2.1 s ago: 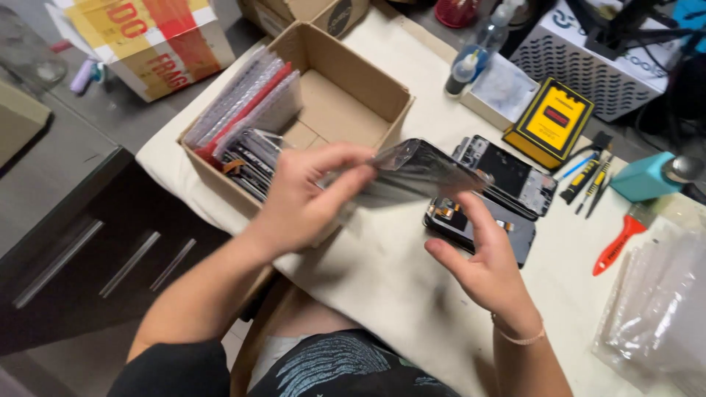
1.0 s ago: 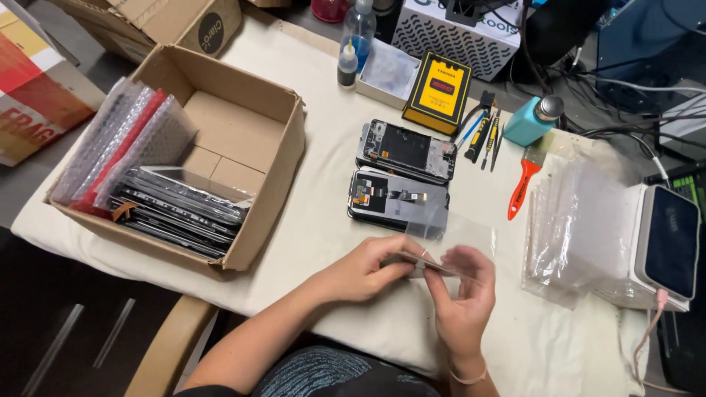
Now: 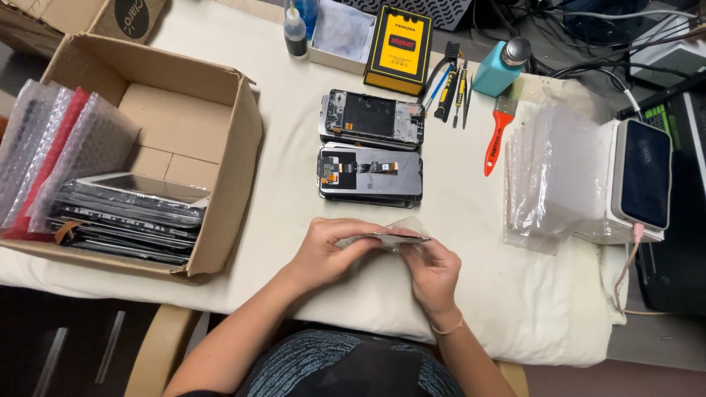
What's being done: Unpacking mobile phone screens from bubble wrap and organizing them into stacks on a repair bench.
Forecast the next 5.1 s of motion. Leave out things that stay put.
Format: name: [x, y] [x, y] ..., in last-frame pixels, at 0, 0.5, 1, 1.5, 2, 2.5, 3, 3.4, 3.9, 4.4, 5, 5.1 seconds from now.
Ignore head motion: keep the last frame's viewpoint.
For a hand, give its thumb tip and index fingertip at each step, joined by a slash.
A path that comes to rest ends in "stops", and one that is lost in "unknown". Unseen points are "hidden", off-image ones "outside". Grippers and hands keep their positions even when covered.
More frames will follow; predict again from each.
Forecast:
phone screen with silver back and orange flex cable: [395, 236] [385, 259] [530, 232] [399, 205] [371, 172] stops
clear plastic sleeve: [397, 234] [380, 260] [374, 261] [365, 264] [365, 264] [361, 265] [385, 243] [406, 228] [583, 116] [562, 166] stops
left hand: [378, 240]/[385, 232] [373, 255]/[385, 247] [335, 284]/[350, 263] [340, 200]/[341, 164] [341, 185]/[311, 156] [306, 259]/[306, 269] [293, 219]/[305, 219] [298, 192]/[312, 194] [304, 211]/[321, 204] [308, 215]/[325, 209] stops
right hand: [397, 244]/[399, 233] [406, 263]/[393, 257] [599, 236]/[627, 228] [444, 224]/[447, 225] [422, 176]/[407, 180] [409, 264]/[417, 256] [448, 277]/[473, 234] [492, 248]/[486, 235] [600, 200]/[613, 186] [578, 203]/[594, 189] [603, 220]/[590, 212] [602, 218]/[590, 210]

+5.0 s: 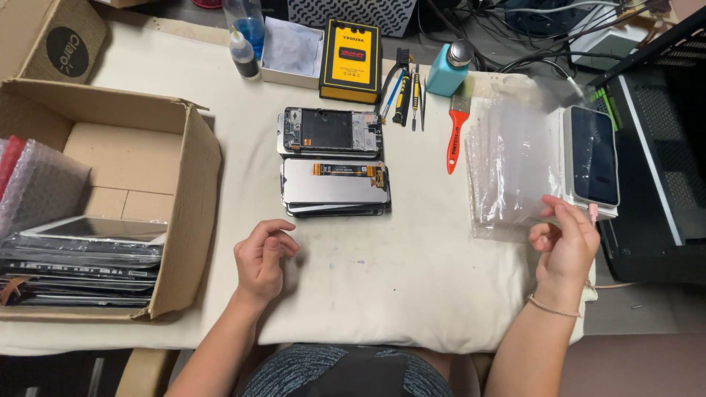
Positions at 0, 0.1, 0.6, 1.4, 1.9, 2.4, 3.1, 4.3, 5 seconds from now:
white-framed phone screen: [97, 229] [97, 229] [97, 229] [73, 215] [306, 169] [368, 210] [361, 236] [360, 244] [378, 260]
crinkled clear plastic sleeve: [97, 229] [97, 229] [97, 229] [73, 215] [314, 174] [385, 212] [370, 242] [358, 253] [371, 261]
left hand: [272, 238]/[291, 229] [272, 238]/[291, 230] [35, 227]/[44, 217] [45, 200]/[31, 205] [257, 178]/[222, 134] [342, 238]/[318, 200] [348, 247]/[342, 203] [325, 264]/[331, 249] [361, 264]/[369, 253]
right hand: [558, 205]/[546, 199] [556, 204]/[545, 197] [535, 235]/[554, 214] [472, 242]/[465, 233] [330, 287]/[326, 237] [398, 197]/[404, 179] [375, 233]/[373, 220] [367, 256]/[358, 249] [388, 263]/[383, 257]

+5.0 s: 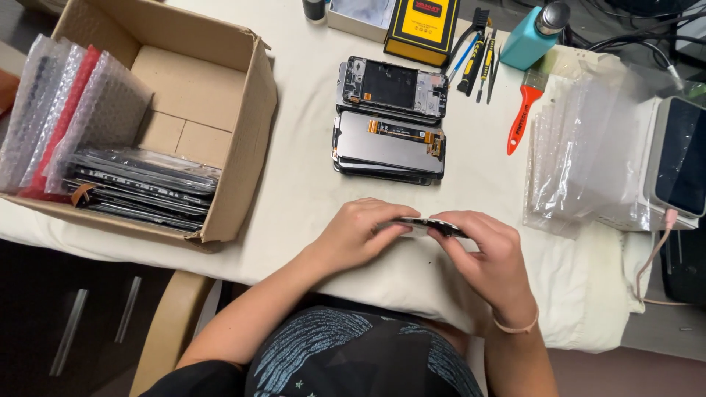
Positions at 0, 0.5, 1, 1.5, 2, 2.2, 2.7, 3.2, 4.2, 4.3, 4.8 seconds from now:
white-framed phone screen: [425, 225] [479, 215] [444, 217] [446, 216] [440, 213] [441, 213] [436, 212] [434, 214] [456, 180] [429, 165] [392, 136]
crinkled clear plastic sleeve: [417, 225] [463, 212] [431, 212] [432, 212] [426, 207] [424, 207] [420, 206] [417, 210] [403, 256] stops
left hand: [406, 226]/[416, 216] [387, 221]/[396, 185] [370, 191]/[386, 202] [367, 191]/[383, 202] [359, 185]/[378, 186] [357, 179]/[375, 194] [363, 180]/[381, 196] [365, 185]/[380, 183] [345, 190]/[314, 162] [365, 186]/[338, 143] [353, 153]/[347, 140]
right hand: [436, 229]/[433, 222] [520, 215]/[528, 214] [488, 218]/[497, 212] [493, 218]/[521, 205] [498, 226]/[547, 210] [499, 225]/[554, 214] [471, 228]/[529, 193] [463, 224]/[519, 186] [499, 189]/[522, 170] [466, 173]/[485, 150] [427, 137]/[447, 115]

